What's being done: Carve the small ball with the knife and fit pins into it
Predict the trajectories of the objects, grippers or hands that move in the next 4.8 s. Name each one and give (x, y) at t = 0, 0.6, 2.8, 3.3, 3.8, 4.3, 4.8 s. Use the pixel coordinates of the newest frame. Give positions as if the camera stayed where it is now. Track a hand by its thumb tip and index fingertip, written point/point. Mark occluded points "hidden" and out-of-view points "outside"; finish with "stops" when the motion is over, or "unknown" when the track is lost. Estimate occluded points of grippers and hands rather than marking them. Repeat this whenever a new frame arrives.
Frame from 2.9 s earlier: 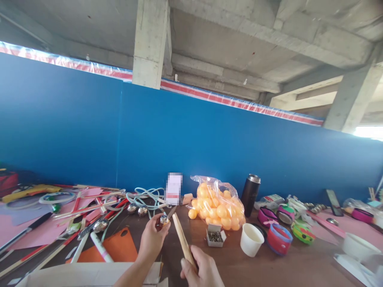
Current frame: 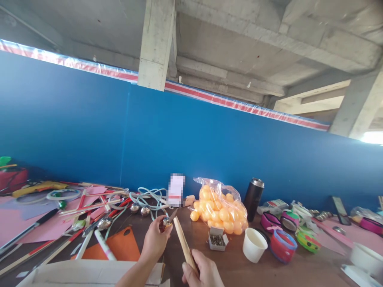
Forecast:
small hammer with wooden handle: (183, 239) (182, 240) hidden (177, 250) (179, 257) (179, 252) (185, 242)
small shiny metal ball: (167, 222) (168, 223) (171, 230) (171, 229) (172, 233) (172, 230) (168, 226)
left hand: (170, 224)/(167, 217) (171, 224)/(168, 217) (172, 231)/(171, 224) (172, 231)/(171, 226) (173, 234)/(173, 227) (173, 231)/(171, 224) (171, 227)/(169, 220)

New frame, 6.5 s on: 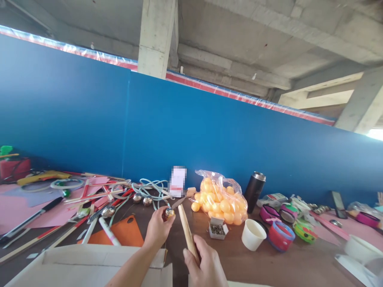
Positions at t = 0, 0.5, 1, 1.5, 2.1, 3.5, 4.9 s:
small hammer with wooden handle: (187, 228) (183, 231) (184, 230) (179, 238) stops
small shiny metal ball: (170, 213) (169, 214) (170, 214) (172, 218) (175, 220) stops
left hand: (173, 214)/(170, 208) (173, 215)/(171, 209) (172, 215)/(170, 209) (173, 218)/(173, 211) (175, 221)/(174, 215) stops
right hand: (189, 251)/(187, 246) (187, 256)/(185, 251) (187, 252)/(186, 245) (185, 265)/(182, 256) (187, 264)/(185, 257) (188, 266)/(188, 263) (187, 267)/(189, 265)

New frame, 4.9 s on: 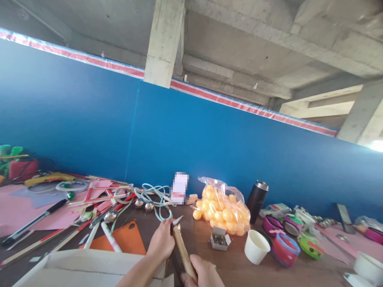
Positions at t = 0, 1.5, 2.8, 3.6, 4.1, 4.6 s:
small hammer with wooden handle: (183, 248) (183, 248) hidden hidden (188, 239) (190, 235)
small shiny metal ball: (177, 228) (177, 228) (177, 228) (177, 227) (171, 220) (173, 219)
left hand: (175, 231)/(176, 222) (175, 231)/(176, 221) (174, 232)/(177, 222) (175, 230)/(177, 222) (174, 221)/(171, 214) (175, 221)/(173, 214)

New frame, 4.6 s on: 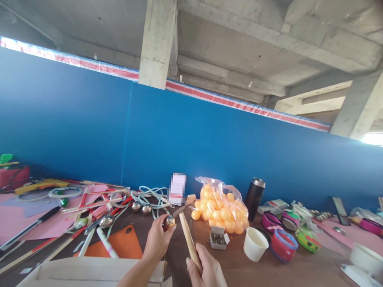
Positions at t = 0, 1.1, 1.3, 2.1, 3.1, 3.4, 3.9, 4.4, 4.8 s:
small hammer with wooden handle: (189, 236) (185, 239) (185, 239) (185, 241) (186, 239) (184, 240) (183, 242) (182, 245) (181, 249)
small shiny metal ball: (171, 221) (170, 220) (168, 220) (169, 222) (171, 221) (170, 222) (170, 222) (174, 227) (174, 230)
left hand: (173, 223)/(170, 216) (173, 223)/(170, 216) (173, 222)/(170, 215) (173, 222)/(170, 216) (173, 224)/(171, 216) (173, 225)/(171, 216) (172, 227)/(172, 217) (175, 231)/(175, 225) (176, 232)/(175, 225)
right hand: (191, 259)/(190, 250) (190, 265)/(187, 256) (191, 266)/(187, 257) (191, 267)/(189, 260) (191, 265)/(188, 258) (191, 268)/(187, 260) (190, 271)/(188, 264) (190, 275)/(187, 267) (188, 277)/(187, 272)

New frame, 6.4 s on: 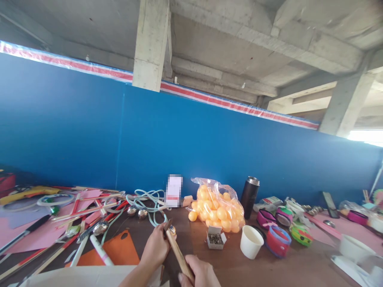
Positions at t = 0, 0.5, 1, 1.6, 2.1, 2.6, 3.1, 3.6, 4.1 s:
small hammer with wooden handle: (177, 250) (177, 251) (178, 250) (178, 251) (179, 252) (179, 252) (188, 238) (185, 241) (184, 242)
right hand: (186, 278)/(183, 274) (186, 279)/(185, 276) (188, 278)/(185, 274) (188, 280)/(186, 276) (189, 283)/(187, 275) (188, 281)/(186, 272) (192, 260)/(190, 252) (192, 266)/(189, 257) (192, 267)/(190, 262)

